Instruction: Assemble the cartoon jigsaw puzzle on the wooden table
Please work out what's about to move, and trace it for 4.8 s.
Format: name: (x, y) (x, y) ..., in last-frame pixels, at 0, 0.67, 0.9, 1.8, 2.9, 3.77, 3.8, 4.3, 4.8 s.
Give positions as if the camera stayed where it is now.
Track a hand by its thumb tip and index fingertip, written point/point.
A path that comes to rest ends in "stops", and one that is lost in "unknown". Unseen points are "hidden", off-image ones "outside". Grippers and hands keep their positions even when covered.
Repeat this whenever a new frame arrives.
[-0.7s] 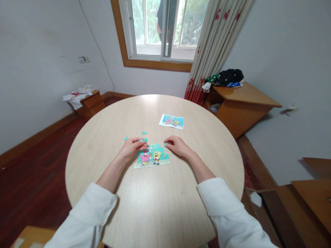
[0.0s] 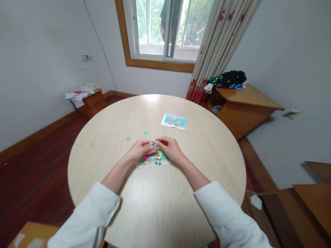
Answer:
turquoise jigsaw piece: (157, 143) (162, 140) stops
left hand: (156, 148)/(156, 144) (155, 149)/(156, 140) (155, 149)/(155, 141) (152, 142)/(149, 139) (154, 143)/(152, 140) stops
right hand: (157, 143)/(154, 142) (161, 138)/(160, 137) (160, 138)/(160, 137) (164, 137)/(162, 135) (163, 138)/(162, 135) (162, 142)/(160, 137) (162, 142)/(160, 137) (163, 141)/(161, 138) (161, 142)/(161, 135)

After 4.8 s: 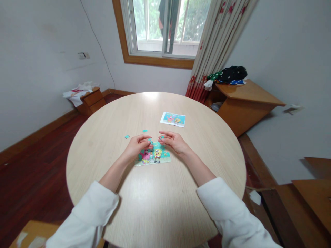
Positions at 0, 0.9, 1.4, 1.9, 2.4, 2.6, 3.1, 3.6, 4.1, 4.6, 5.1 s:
turquoise jigsaw piece: (151, 141) (142, 141) hidden hidden hidden hidden hidden hidden (139, 139) (144, 143) (150, 148)
turquoise jigsaw piece: (162, 138) (156, 141) (152, 141) (134, 154) (137, 157) stops
left hand: (153, 142)/(151, 138) (144, 137)/(142, 139) (153, 140)/(150, 142) (136, 153)/(132, 155) (138, 157)/(132, 158) (139, 158)/(132, 159) (136, 158)/(131, 158) (138, 143)/(133, 146) (137, 140)/(142, 135) (149, 145)/(148, 139) (155, 152)/(152, 139)
right hand: (160, 140)/(159, 133) (156, 142)/(157, 140) (152, 142)/(155, 144) (151, 145)/(153, 146) (150, 148)/(152, 149) (150, 149)/(152, 150) (149, 150)/(150, 151) (150, 149)/(152, 150) (151, 147)/(153, 149) (154, 143)/(152, 143) (151, 147)/(151, 148)

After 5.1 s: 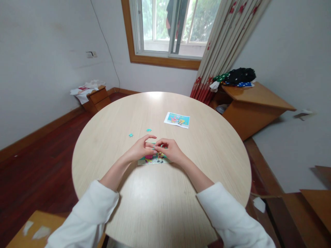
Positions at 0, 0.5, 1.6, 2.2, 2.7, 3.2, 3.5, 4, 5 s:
turquoise jigsaw piece: (154, 147) (173, 137) (166, 142) stops
left hand: (159, 152)/(156, 139) (148, 136)/(146, 138) (163, 164)/(164, 149) unknown
right hand: (155, 147)/(155, 147) (172, 136)/(171, 136) (165, 142)/(164, 142) (166, 142)/(164, 143) (169, 139)/(166, 139) (166, 144)/(165, 142) (166, 144)/(165, 143) (167, 144)/(165, 143) (170, 144)/(169, 142)

